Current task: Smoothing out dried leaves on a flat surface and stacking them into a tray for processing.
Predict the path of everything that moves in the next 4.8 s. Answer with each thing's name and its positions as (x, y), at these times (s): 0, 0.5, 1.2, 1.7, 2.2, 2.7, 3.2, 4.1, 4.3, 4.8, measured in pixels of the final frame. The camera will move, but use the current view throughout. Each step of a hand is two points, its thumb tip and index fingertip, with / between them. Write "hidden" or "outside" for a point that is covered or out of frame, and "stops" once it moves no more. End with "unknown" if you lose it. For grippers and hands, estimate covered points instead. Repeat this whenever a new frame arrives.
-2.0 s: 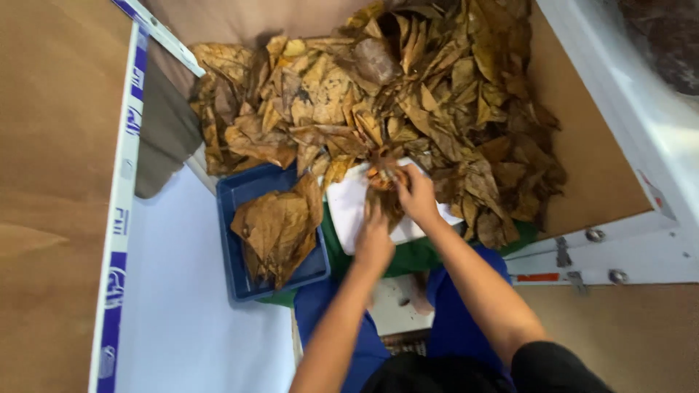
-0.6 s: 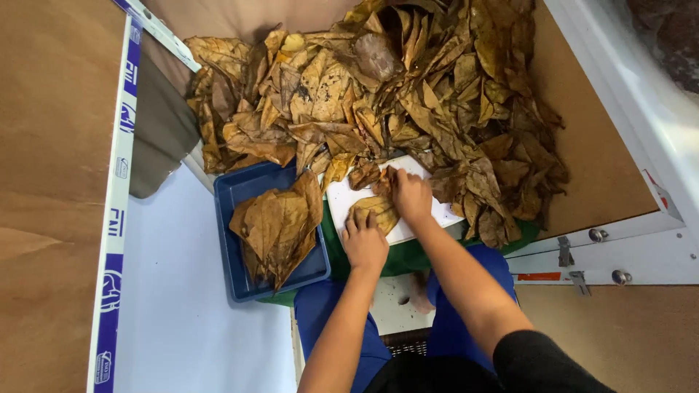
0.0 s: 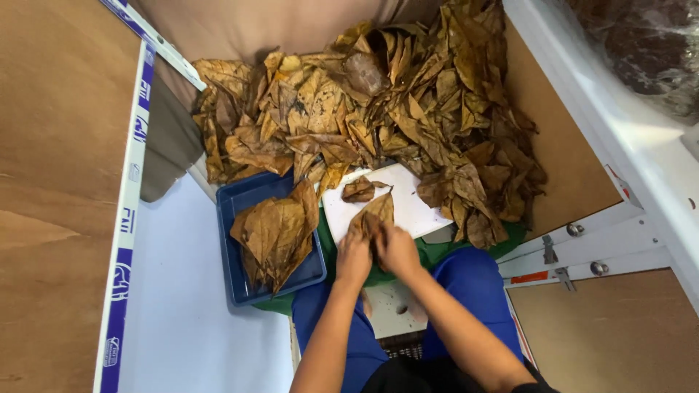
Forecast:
yellow-brown oval leaf: (372, 217) (367, 226) (372, 216) (364, 217) (365, 223) (385, 235) (384, 220) (378, 222) (377, 221) (372, 206)
crumpled orange-brown rag: (374, 229) (370, 206) (394, 175) (367, 220) (351, 193) (371, 171) (371, 223) (383, 182) (381, 172) (366, 218)
left hand: (369, 245)/(367, 232) (375, 244)/(369, 229) (379, 231)/(366, 220) (379, 248)/(375, 235) (384, 246)/(377, 241) (371, 232)/(367, 210) (364, 238)/(347, 216) (364, 249)/(365, 241) (364, 252)/(364, 240) (367, 243)/(368, 239)
right hand: (376, 235)/(381, 232) (384, 206)/(384, 203) (409, 188)/(415, 175) (376, 224)/(376, 216) (359, 193)/(358, 191) (379, 171)/(384, 168) (382, 228)/(383, 217) (397, 178)/(398, 173) (391, 176)/(395, 174) (368, 225)/(374, 221)

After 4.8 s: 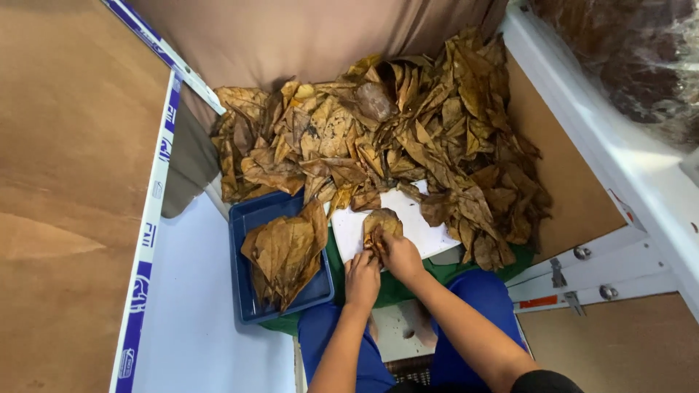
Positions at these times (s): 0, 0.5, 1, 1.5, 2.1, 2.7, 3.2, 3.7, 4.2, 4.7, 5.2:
yellow-brown oval leaf: (382, 229) (379, 235) (384, 226) (377, 236) (385, 232) (386, 234) (376, 242) (378, 235) (371, 239) (365, 250) (367, 245)
crumpled orange-brown rag: (376, 240) (380, 208) (382, 240) (377, 229) (388, 197) (368, 247) (375, 212) (404, 243) (375, 251) (358, 225) (384, 208)
left hand: (377, 265)/(377, 261) (383, 262)/(383, 257) (380, 264)/(377, 258) (383, 263)/(380, 255) (382, 260)/(379, 254) (391, 275)/(387, 262) (391, 263)/(387, 252) (391, 242)/(383, 236) (384, 276)/(387, 277) (391, 275)/(392, 267) (390, 263)/(390, 253)
right hand: (378, 247)/(383, 243) (387, 209)/(390, 204) (385, 244)/(389, 243) (387, 231)/(386, 227) (400, 198)/(404, 198) (378, 246)/(371, 239) (384, 214)/(385, 210) (417, 248)/(417, 243) (382, 253)/(378, 243) (365, 224)/(366, 223) (389, 210)/(394, 203)

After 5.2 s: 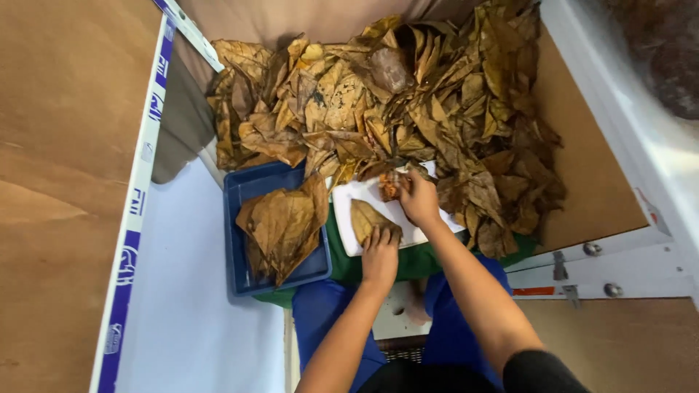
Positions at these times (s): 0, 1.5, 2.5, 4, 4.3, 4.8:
yellow-brown oval leaf: (372, 223) (390, 219) (391, 218) (381, 220) (376, 229) (335, 203)
crumpled orange-brown rag: (393, 184) (395, 188) (392, 179) (408, 174) (417, 182) (417, 182)
left hand: (396, 243)/(396, 232) (386, 244)/(379, 233) (389, 240)/(381, 227) (385, 240)/(374, 235) (374, 246)/(355, 219) (335, 230)/(327, 219)
right hand: (399, 187)/(404, 181) (405, 193)/(408, 188) (412, 183)/(411, 166) (411, 178)/(417, 165) (374, 223)/(358, 215) (358, 243)/(337, 223)

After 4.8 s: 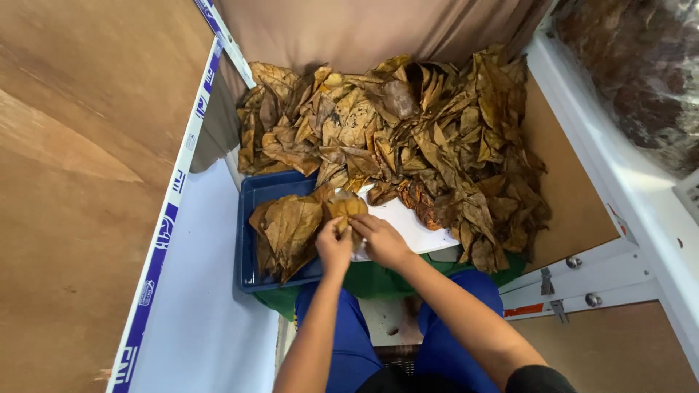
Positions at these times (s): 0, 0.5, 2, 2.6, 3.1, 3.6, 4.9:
yellow-brown oval leaf: (346, 211) (281, 206) (281, 230) stops
small dark brown leaf: hidden hidden (367, 151) (352, 146) (365, 140) (381, 204) (389, 218)
left hand: (348, 227)/(342, 217) (274, 223)/(264, 210) (366, 179)/(365, 168) (345, 162)/(341, 149) (362, 139)/(349, 133) (381, 209)/(372, 199) (387, 226)/(382, 217)
right hand: (367, 243)/(350, 222) (293, 225)/(280, 218) (381, 177)/(383, 162) (365, 160)/(369, 155) (372, 136)/(376, 137) (413, 175)/(411, 178) (417, 204)/(420, 197)

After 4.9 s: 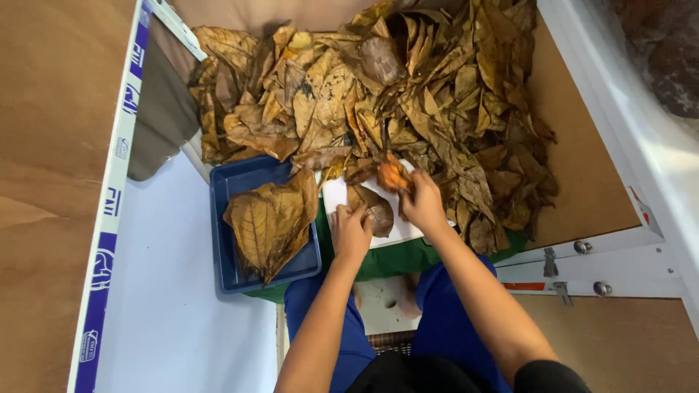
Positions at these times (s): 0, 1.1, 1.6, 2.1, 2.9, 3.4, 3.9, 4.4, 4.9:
crumpled orange-brown rag: (394, 177) (364, 196) (376, 162) (360, 219) (374, 170) (367, 219) (374, 194) (392, 172) (390, 225)
small dark brown leaf: (371, 210) (366, 216) (367, 208) (370, 209) (362, 213) (362, 207) (361, 215) (367, 207) (386, 214)
left hand: (370, 218)/(364, 206) (378, 242)/(376, 228) (378, 238)/(375, 230) (372, 248)/(371, 247) (375, 257)/(371, 233) (366, 235)/(367, 232) (371, 238)/(369, 223) (381, 236)/(379, 211) (367, 225)/(364, 201)
right hand: (402, 191)/(405, 182) (366, 198)/(368, 193) (382, 164)/(389, 157) (370, 231)/(366, 218) (381, 172)/(383, 167) (371, 232)/(370, 213) (376, 198)/(381, 193) (401, 175)/(403, 163) (394, 235)/(396, 218)

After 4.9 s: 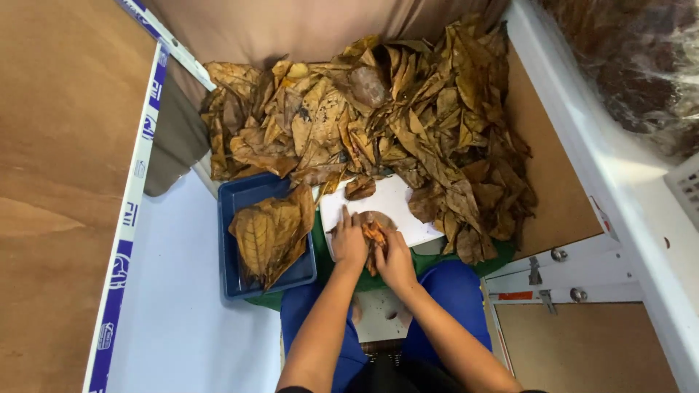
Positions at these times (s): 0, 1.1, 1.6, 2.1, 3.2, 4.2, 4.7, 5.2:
crumpled orange-brown rag: (375, 236) (375, 222) (363, 229) (350, 203) (346, 237) (359, 192) (361, 226) (366, 207)
small dark brown leaf: (375, 226) (352, 225) (361, 216) (351, 222) (349, 225) stops
left hand: (358, 237)/(356, 214) (361, 253)/(357, 238) (365, 259)/(365, 261) (365, 254)/(368, 248) (367, 288)/(357, 270) (365, 282)/(365, 257) (354, 258)/(357, 248) (360, 256)/(360, 245)
right hand: (379, 245)/(381, 230) (382, 235)/(385, 215) (377, 243)/(371, 231) (349, 203)/(357, 202) (349, 245)/(351, 231) (362, 192)/(367, 182) (369, 237)/(370, 237) (367, 213)/(370, 209)

